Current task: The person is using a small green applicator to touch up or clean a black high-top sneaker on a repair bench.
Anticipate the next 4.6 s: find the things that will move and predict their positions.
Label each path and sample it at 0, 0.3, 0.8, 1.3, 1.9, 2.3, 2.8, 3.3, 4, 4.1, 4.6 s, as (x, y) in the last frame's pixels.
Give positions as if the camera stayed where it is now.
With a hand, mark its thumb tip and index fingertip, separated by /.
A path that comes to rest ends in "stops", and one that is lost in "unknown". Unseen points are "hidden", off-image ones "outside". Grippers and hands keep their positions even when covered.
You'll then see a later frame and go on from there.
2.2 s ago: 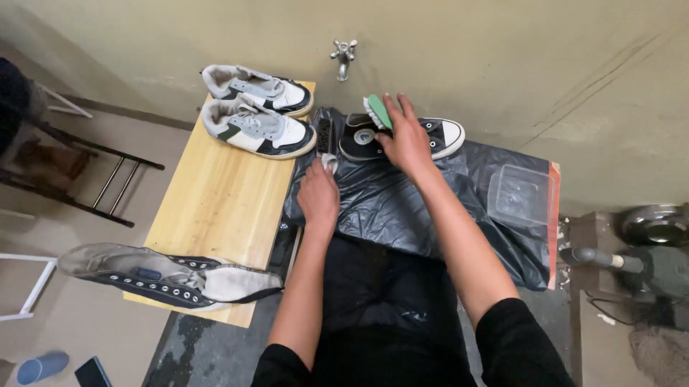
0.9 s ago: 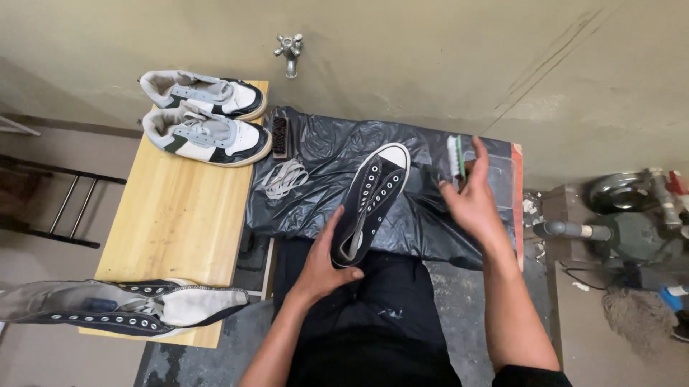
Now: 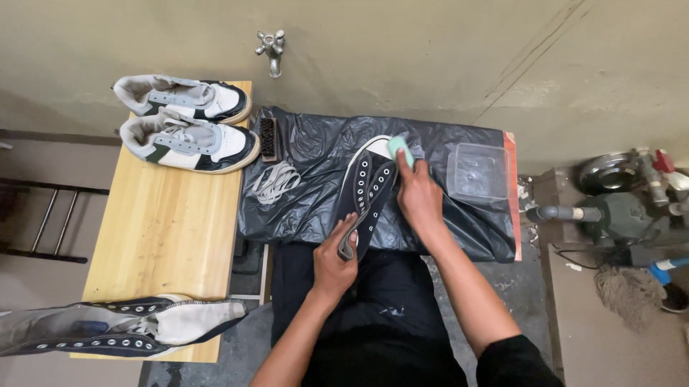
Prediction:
small green brush: (402, 152) (397, 142) (390, 201) (371, 223) (375, 220) (385, 157) (353, 202) (367, 153) (370, 153) (356, 178) (385, 157)
left hand: (356, 234)/(358, 215) (352, 234)/(348, 219) (352, 230)/(346, 217) (338, 226)/(336, 211) (342, 223)/(338, 210) (362, 239)/(371, 221) stops
right hand: (407, 178)/(398, 154) (404, 164)/(397, 142) (402, 220)/(393, 201) (377, 249)/(368, 228) (380, 247)/(368, 225) (398, 176)/(390, 155) (369, 202)/(353, 200) (388, 172)/(368, 156) (385, 177)/(371, 162) (369, 191)/(356, 182) (401, 183)/(386, 164)

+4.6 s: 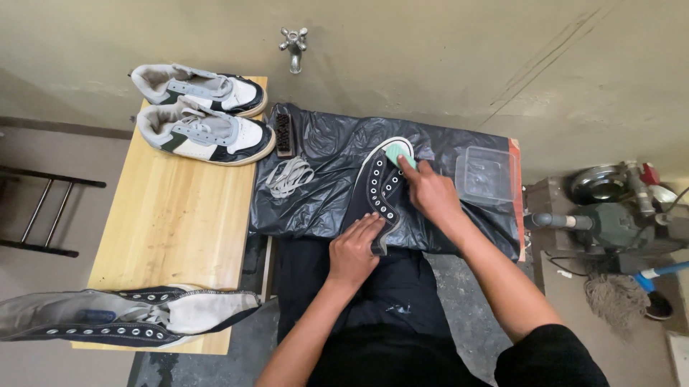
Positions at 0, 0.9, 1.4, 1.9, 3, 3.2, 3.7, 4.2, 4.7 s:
small green brush: (399, 156) (395, 230) (401, 195) (406, 167) (393, 215) (405, 198) (390, 217) (395, 192) (400, 192)
left hand: (371, 235)/(385, 220) (373, 232)/(382, 218) (366, 223)/(370, 209) (361, 226)/(360, 204) (355, 221)/(357, 211) (355, 223)/(357, 212) (354, 225)/(356, 212) (361, 226)/(360, 203) (366, 232)/(356, 203)
right hand: (414, 181)/(400, 162) (394, 243)/(387, 234) (409, 225)/(399, 198) (409, 189)/(403, 168) (401, 240)/(390, 216) (416, 217)/(407, 200) (396, 244)/(387, 218) (396, 218)/(392, 195) (406, 212)/(402, 188)

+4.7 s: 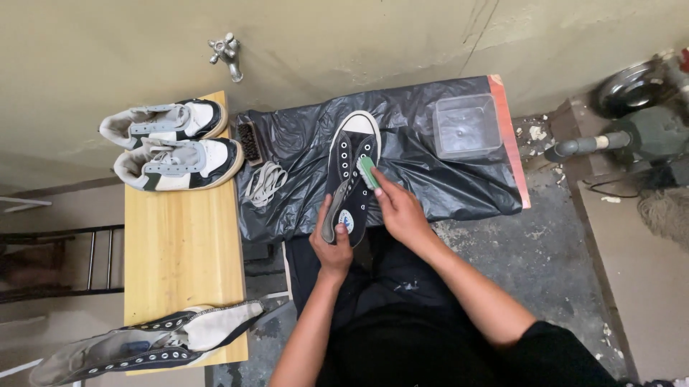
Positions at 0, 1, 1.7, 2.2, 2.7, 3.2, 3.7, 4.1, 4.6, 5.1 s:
black high-top sneaker: (351, 178) (349, 177) (346, 173) (345, 172) (348, 173) (350, 171) (350, 171) (351, 167) (338, 186) (351, 195)
small green brush: (368, 172) (377, 168) (368, 189) (337, 147) (336, 131) (342, 117) (323, 138) (320, 179) (356, 110) (384, 110)
left hand: (340, 223)/(328, 195) (332, 219)/(337, 201) (337, 213)/(341, 199) (352, 224)/(362, 202) (361, 221)/(369, 205) (371, 222)/(371, 207) (372, 219)/(372, 206) (371, 219)/(371, 216) (360, 241)/(334, 212) (342, 238)/(356, 221)
right hand: (379, 191)/(370, 166) (396, 188)/(376, 171) (379, 207)/(366, 191) (354, 162)/(338, 151) (354, 148)/(339, 136) (354, 134)/(345, 121) (338, 148)/(330, 138) (333, 193)/(326, 182) (364, 124)/(357, 101) (391, 128)/(386, 105)

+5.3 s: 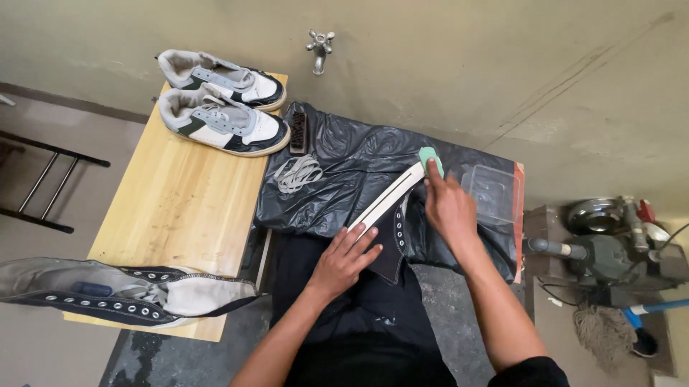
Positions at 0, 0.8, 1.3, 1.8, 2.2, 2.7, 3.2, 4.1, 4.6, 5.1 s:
small green brush: (431, 161) (422, 167) (359, 237) (381, 206) (415, 174) (360, 232) (369, 222) (356, 240) (378, 219) (425, 170)
left hand: (363, 254)/(383, 245) (372, 278)/(386, 246) (366, 255)/(350, 225) (373, 254)/(353, 226) (374, 255)/(353, 225) (366, 252)/(353, 235) (369, 254)/(353, 228) stops
right hand: (427, 183)/(428, 162) (425, 189)/(422, 168) (368, 258)/(357, 241) (381, 231)/(375, 209) (414, 198)/(415, 172) (368, 252)/(357, 231) (371, 247)/(363, 224) (366, 258)/(354, 242) (381, 244)/(373, 220) (419, 191)/(419, 169)

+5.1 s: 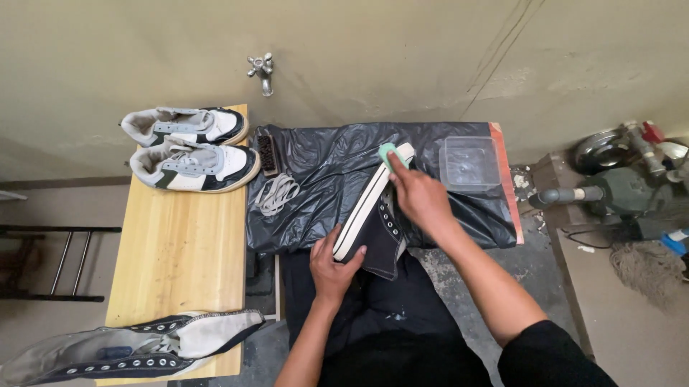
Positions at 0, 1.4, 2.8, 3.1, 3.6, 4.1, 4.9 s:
black high-top sneaker: (374, 213) (371, 213) (371, 213) (372, 214) (358, 216) (348, 221) (324, 213)
small green brush: (391, 156) (365, 200) (358, 200) (406, 139) (334, 242) (388, 144) (383, 144)
left hand: (364, 249)/(339, 228) (360, 248)/(337, 229) (361, 247)/(338, 230) (360, 247)/(337, 229) (344, 262)/(322, 251) (331, 259)/(314, 249) (303, 242)/(301, 239)
right hand: (390, 178)/(385, 156) (372, 217)/(362, 202) (373, 218)/(356, 207) (410, 159)/(401, 146) (358, 258)/(332, 244) (392, 160)/(388, 142) (390, 160)/(386, 137)

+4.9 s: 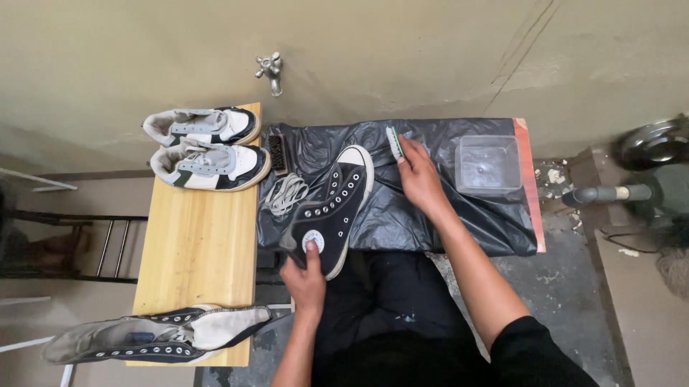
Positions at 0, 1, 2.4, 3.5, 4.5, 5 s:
black high-top sneaker: (332, 215) (326, 196) stops
small green brush: (394, 143) (326, 228) (322, 204) (326, 214) (329, 159) (329, 154)
left hand: (310, 244)/(309, 240) (299, 214)/(304, 216) stops
right hand: (401, 160)/(397, 136) (355, 249)/(329, 235) (352, 226)/(325, 214) (350, 238)/(329, 223) (355, 188)/(331, 168) (352, 181)/(330, 163)

